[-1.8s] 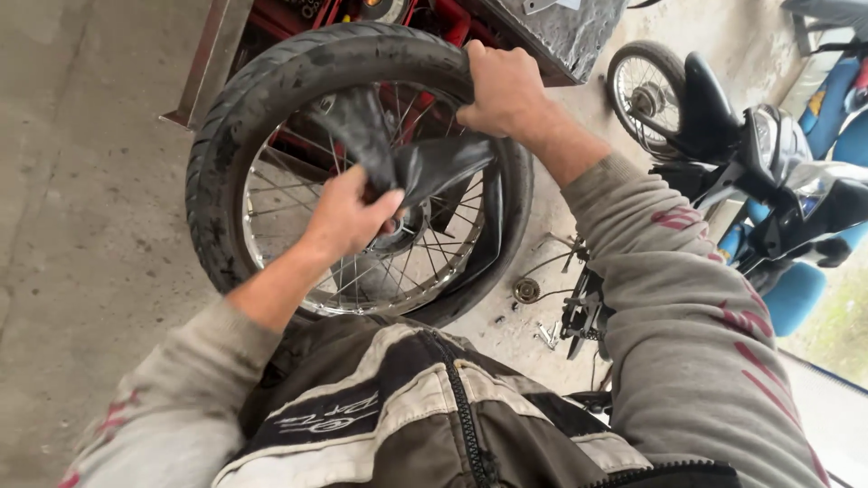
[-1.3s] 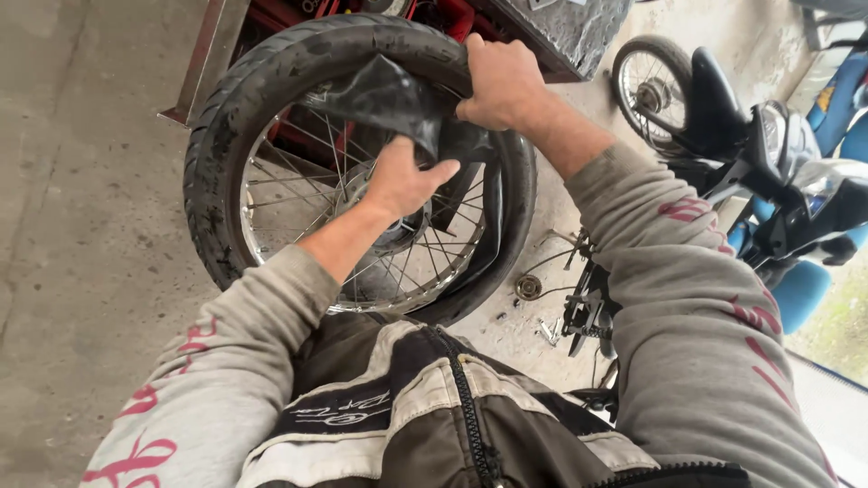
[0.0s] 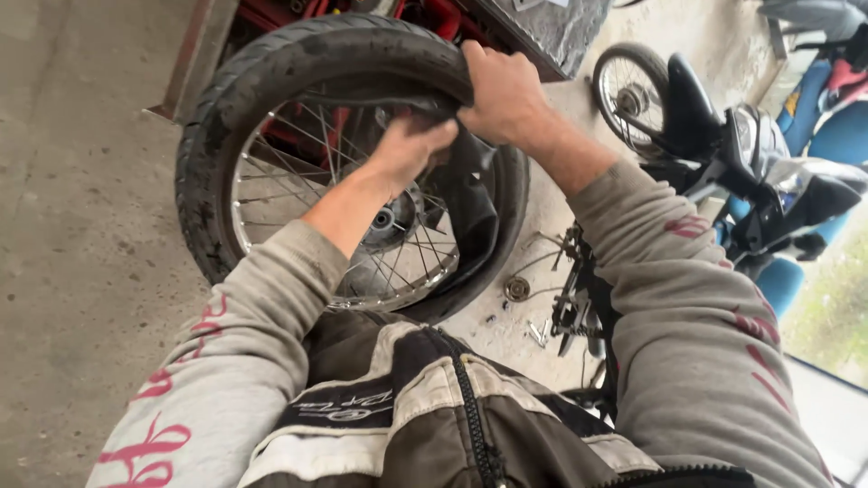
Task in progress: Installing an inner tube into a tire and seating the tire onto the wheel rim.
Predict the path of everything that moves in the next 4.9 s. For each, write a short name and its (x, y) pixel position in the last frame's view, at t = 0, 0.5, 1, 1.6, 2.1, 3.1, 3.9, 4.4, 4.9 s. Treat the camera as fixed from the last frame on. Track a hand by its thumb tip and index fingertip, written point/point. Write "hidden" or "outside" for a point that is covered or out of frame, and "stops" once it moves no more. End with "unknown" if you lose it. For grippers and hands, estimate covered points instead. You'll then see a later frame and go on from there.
spoked motorcycle wheel with black tire: (369, 197) (370, 202) (362, 194) (359, 202) (359, 182) (363, 181) (365, 186) (351, 175) (341, 180)
black rubber inner tube: (458, 160) (462, 165) (441, 141) (446, 153) (450, 153) (460, 167) (464, 176) (450, 164) (441, 173)
left hand: (448, 126)/(455, 114) (461, 162)/(456, 160) (338, 70)/(355, 76) (376, 75)/(382, 99) (415, 97)/(417, 103) (438, 89)/(440, 81) (375, 81)/(391, 66) (398, 74)/(420, 50) (394, 72)/(410, 65)
right hand: (463, 116)/(473, 65) (465, 116)/(475, 68) (459, 108)/(473, 56) (461, 123)/(477, 73) (467, 114)/(483, 47) (478, 115)/(489, 62) (478, 123)/(489, 67) (477, 123)/(492, 70) (465, 117)/(480, 66)

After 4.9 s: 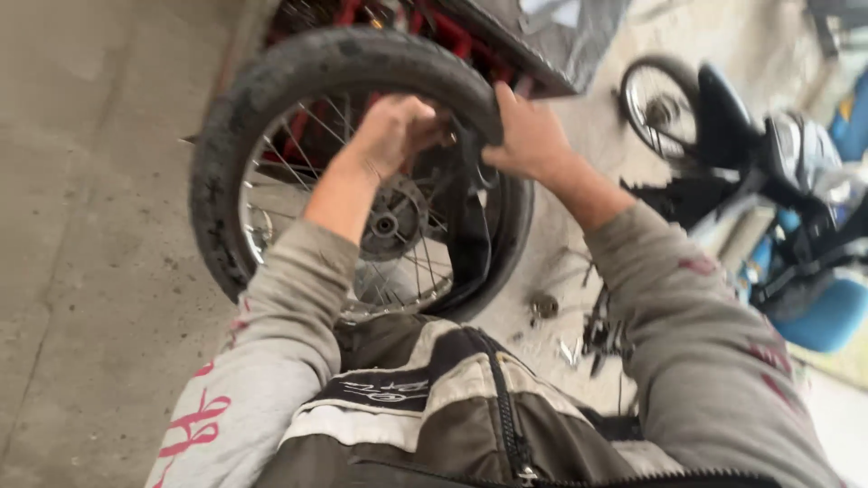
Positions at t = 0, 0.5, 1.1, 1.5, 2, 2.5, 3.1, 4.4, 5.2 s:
spoked motorcycle wheel with black tire: (373, 203) (378, 195) (344, 188) (356, 192) (351, 197) (362, 192) (347, 187) (344, 189) (347, 194)
black rubber inner tube: (465, 197) (468, 206) (448, 209) (457, 214) (455, 216) (461, 217) (444, 225) (460, 226) (469, 232)
left hand: (423, 106)/(437, 99) (368, 104)/(369, 77) (389, 88)/(381, 54) (385, 90)/(390, 74) (393, 94)/(393, 68) (404, 90)/(415, 70) (456, 145)/(435, 116) (470, 188)/(462, 147) (478, 198)/(471, 183)
right hand: (488, 145)/(502, 98) (490, 147)/(506, 92) (483, 155)/(505, 106) (440, 107)/(448, 38) (435, 102)/(440, 44) (437, 98)/(440, 36) (465, 144)/(491, 74) (475, 152)/(491, 91) (479, 157)/(494, 94)

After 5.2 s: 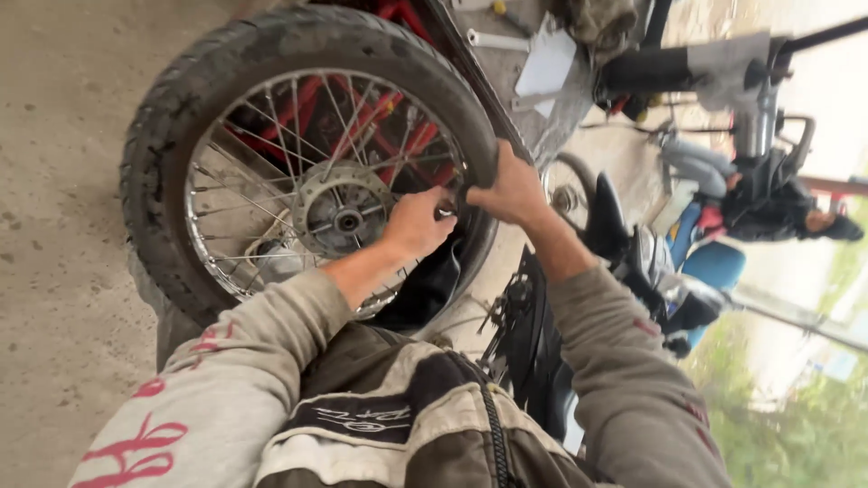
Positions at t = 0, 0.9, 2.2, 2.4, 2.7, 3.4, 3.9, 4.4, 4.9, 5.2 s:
spoked motorcycle wheel with black tire: (325, 192) (365, 183) (421, 209) (412, 208) (402, 234) (401, 240) (393, 232) (394, 242) stops
black rubber inner tube: (437, 264) (463, 263) (487, 265) (479, 272) (467, 279) (485, 258) (481, 243) (481, 253) (476, 247) (476, 247)
left hand: (455, 234)/(450, 218) (448, 165)/(471, 154) (479, 171)/(517, 135) (476, 164)/(510, 135) (459, 172)/(481, 148) (459, 164)/(479, 149) (460, 166)/(481, 148) (468, 170)/(487, 152) (453, 169)/(470, 147) (443, 169)/(469, 140)
right hand: (471, 197)/(499, 144) (484, 162)/(520, 121) unknown

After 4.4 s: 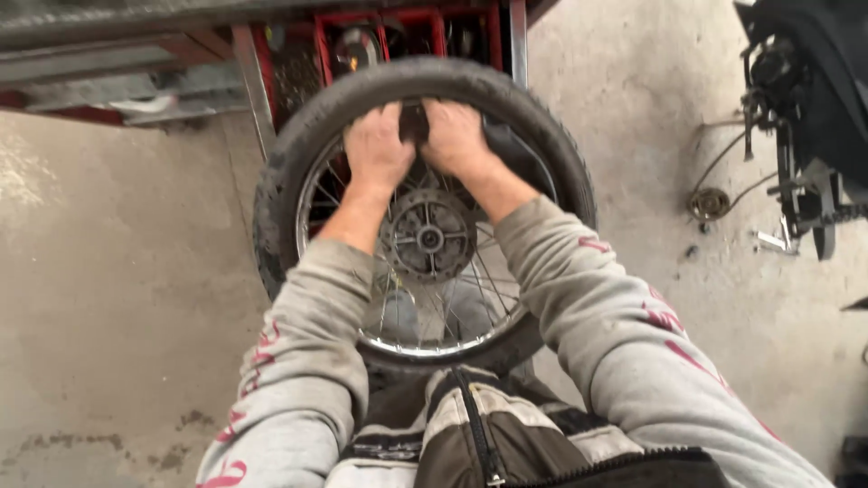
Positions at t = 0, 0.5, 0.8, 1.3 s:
left hand: (406, 125)/(400, 94) (401, 135)/(394, 104) (398, 143)/(388, 100) (403, 145)/(386, 105)

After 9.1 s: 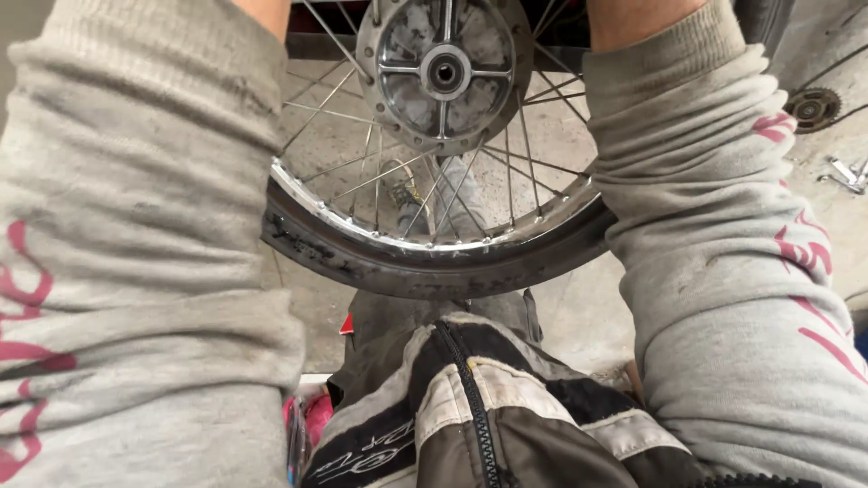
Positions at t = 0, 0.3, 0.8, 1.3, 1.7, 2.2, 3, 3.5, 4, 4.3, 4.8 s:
spoked motorcycle wheel with black tire: hidden hidden hidden (473, 172) (444, 181) (393, 204) (330, 172) (321, 187) (315, 169) (310, 180) (326, 164)
black rubber inner tube: hidden hidden hidden (750, 56) (725, 76) (645, 146) (571, 256) (533, 270) (545, 251) (535, 255) (537, 247)

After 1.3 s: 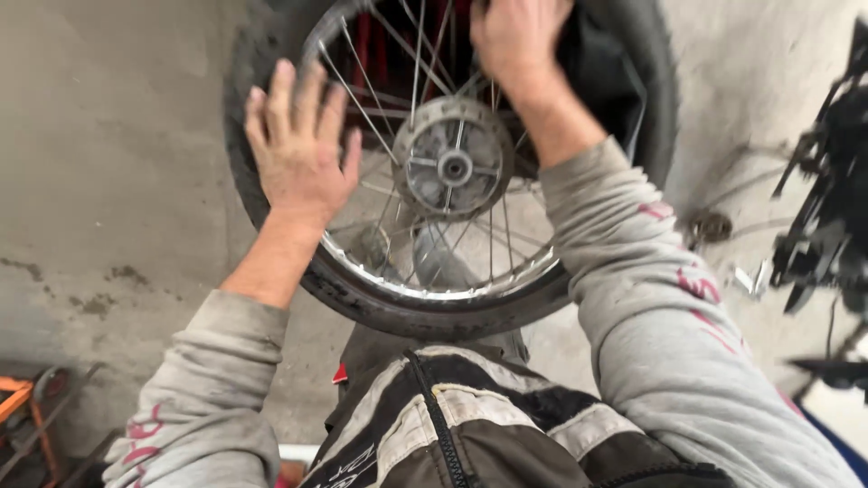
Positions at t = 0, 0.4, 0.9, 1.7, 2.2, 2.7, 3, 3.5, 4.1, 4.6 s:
spoked motorcycle wheel with black tire: (453, 160) (435, 163) (401, 183) (364, 150) (359, 156) (356, 145) (350, 159) (356, 159) (376, 169) (378, 175)
black rubber inner tube: (608, 81) (589, 86) (559, 135) (510, 167) (497, 213) (504, 201) (499, 210) (501, 212) (508, 212) (509, 222)
left hand: (351, 133)/(334, 90) (339, 140)/(324, 106) (319, 127)/(309, 97) (260, 88)/(255, 66) outside unknown
right hand: (483, 13)/(492, 7) (464, 20)/outside (453, 78)/(491, 14) (418, 167)/(400, 130) (505, 100)/(558, 8) (514, 105)/(563, 31) (507, 118)/(550, 46) (509, 123)/(554, 56) (523, 131)/(562, 68) (523, 136)/(562, 73)

